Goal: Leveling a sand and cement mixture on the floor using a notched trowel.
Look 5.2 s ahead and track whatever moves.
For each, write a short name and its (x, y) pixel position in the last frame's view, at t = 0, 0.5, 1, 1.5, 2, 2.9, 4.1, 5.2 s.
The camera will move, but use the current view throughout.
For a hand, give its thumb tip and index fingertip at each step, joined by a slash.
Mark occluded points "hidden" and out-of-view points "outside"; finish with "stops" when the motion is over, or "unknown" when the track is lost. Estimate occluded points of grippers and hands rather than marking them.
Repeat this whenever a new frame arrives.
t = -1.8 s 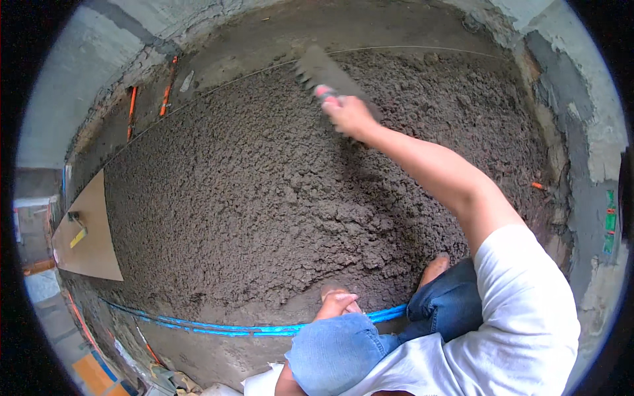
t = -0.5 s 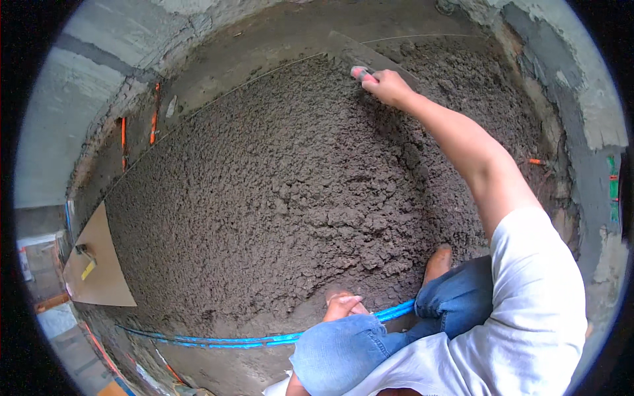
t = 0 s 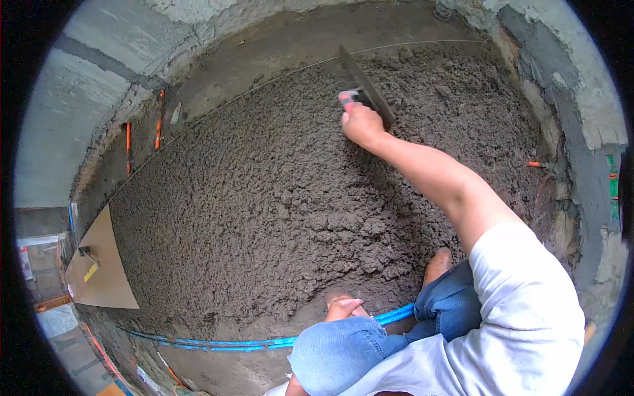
notched steel trowel with pink handle: (364, 89) (348, 87) (343, 95) (284, 107) (308, 95) (282, 167) (388, 118) (359, 112)
right hand: (348, 113)/(356, 112) (350, 107)/(358, 116) (334, 121)/(339, 120) (282, 124)/(290, 128) (310, 114)/(317, 121) (318, 188)/(317, 180) (402, 157)/(406, 148) (366, 150)/(372, 141)

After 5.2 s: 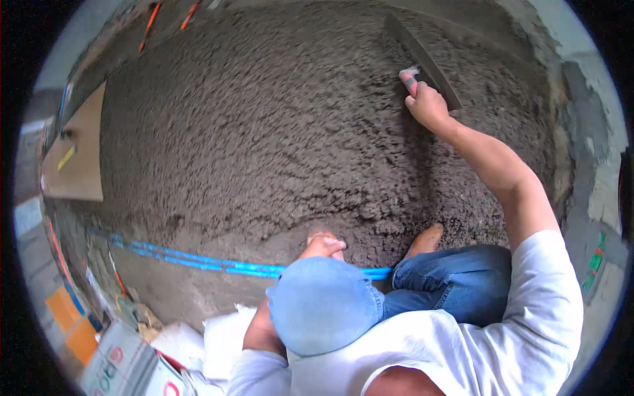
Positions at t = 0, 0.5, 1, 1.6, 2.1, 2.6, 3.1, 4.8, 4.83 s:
notched steel trowel with pink handle: (419, 64) (323, 169) (258, 89) (215, 180) (189, 158) (190, 164) (188, 126) (223, 76) (230, 65)
left hand: (344, 246)/(342, 257) (349, 240)/(349, 255) (355, 244)/(350, 252) (359, 246)/(354, 246) (356, 246)/(351, 255) (352, 249)/(351, 253) (355, 249)/(352, 252) (351, 248)/(347, 261) (352, 248)/(348, 261)
right hand: (411, 100)/(419, 95) (356, 196)/(357, 185) (295, 117)/(300, 107) (237, 201)/(238, 192) (203, 179)/(213, 170) (207, 187)/(217, 179) (208, 156)/(214, 146) (240, 82)/(252, 77) (246, 78)/(257, 73)

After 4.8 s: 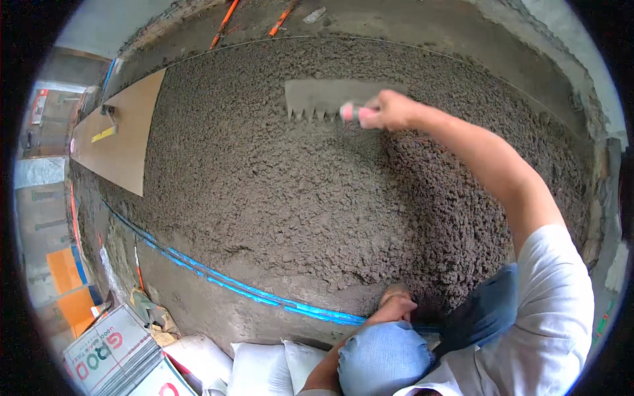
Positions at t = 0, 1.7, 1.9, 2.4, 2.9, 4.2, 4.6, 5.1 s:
notched steel trowel with pink handle: (342, 101) (333, 73) (347, 58) (358, 68) (349, 59) (402, 92) (449, 105) (472, 121)
left hand: (413, 304)/(407, 315) (414, 310)/(416, 318) (411, 305)/(409, 320) (409, 305)/(408, 319) (406, 305)/(405, 316) (400, 301)/(397, 310) (400, 304)/(397, 313) (408, 300)/(403, 310)
right hand: (362, 124)/(369, 119) (351, 92)/(357, 98) (338, 77)/(346, 85) (338, 85)/(343, 92) (332, 73)/(337, 81) (398, 115)/(398, 117) (440, 133)/(439, 133) (472, 145)/(470, 145)

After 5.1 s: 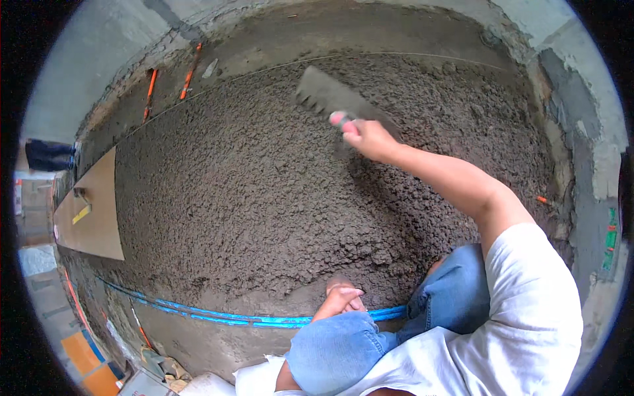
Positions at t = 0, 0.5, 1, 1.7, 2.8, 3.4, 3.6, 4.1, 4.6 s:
notched steel trowel with pink handle: (341, 105) (332, 89) (394, 86) (361, 202) (475, 217) (514, 180) (508, 181) (471, 220) (466, 269)
left hand: (358, 291)/(361, 302) (355, 292)/(357, 303) (351, 295)/(352, 303) (361, 288)/(359, 291) (341, 299)/(341, 304) (359, 302)/(363, 295) (377, 331)/(378, 317) outside outside
right hand: (347, 126)/(352, 127) (330, 112)/(334, 114) (405, 111)/(410, 110) (392, 218)/(389, 209) (472, 258)/(476, 255) (519, 158)/(518, 153) (512, 156)/(511, 155) (490, 221)/(490, 231) (466, 299)/(472, 306)

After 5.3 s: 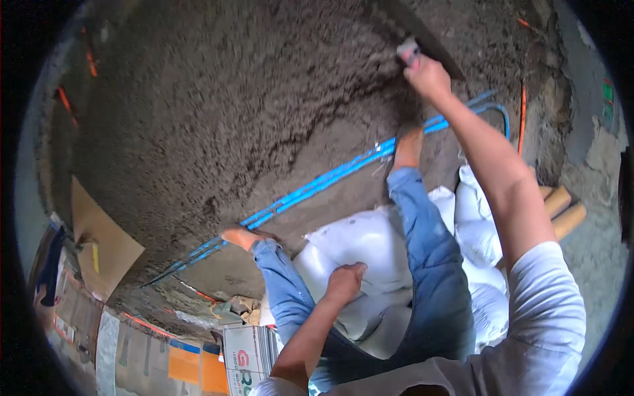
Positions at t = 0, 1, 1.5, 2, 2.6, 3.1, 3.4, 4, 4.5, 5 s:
notched steel trowel with pink handle: (418, 40) (396, 49) (214, 178) (184, 157) (182, 212) (175, 239) (146, 211) (134, 164) (111, 172) (114, 196)
left hand: (363, 275)/(365, 272) (355, 266)/(356, 264) (346, 279)/(349, 271) (334, 291)/(331, 281) (294, 312)/(297, 295) (251, 303)/(255, 282) (257, 292)/(257, 274) (232, 297)/(235, 286) (163, 286)/(153, 271) (151, 291)/(142, 278)
right hand: (410, 69)/(415, 67) (378, 82)/(387, 85) (232, 201)/(234, 194) (198, 177)/(202, 171) (196, 226)/(200, 220) (187, 243)/(187, 240) (163, 225)/(166, 220) (151, 191)/(160, 184) (123, 180)/(130, 169) (124, 198)/(127, 185)

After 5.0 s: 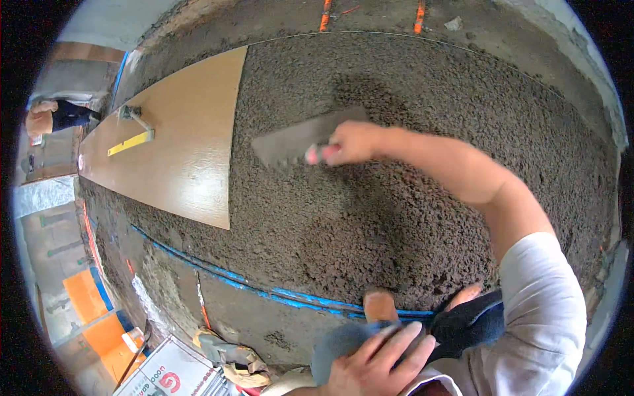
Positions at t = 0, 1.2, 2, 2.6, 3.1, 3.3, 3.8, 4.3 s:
notched steel trowel with pink handle: (310, 140) (345, 63) (463, 78) (534, 112) (577, 135) (533, 117) (582, 131) (598, 157)
left hand: (421, 364)/(431, 338) (434, 361)/(448, 342) (428, 371)/(440, 346) (427, 346)/(446, 330) (453, 321)/(463, 305) (464, 305)/(474, 291) (463, 278)/(467, 271) (252, 269)/(254, 265)
right hand: (332, 164)/(344, 155) (342, 87)/(354, 91) (442, 85)/(441, 99) (521, 120)/(515, 128) (565, 130)/(556, 142) (529, 137)/(523, 145) (575, 139)/(567, 147) (590, 150)/(584, 158)

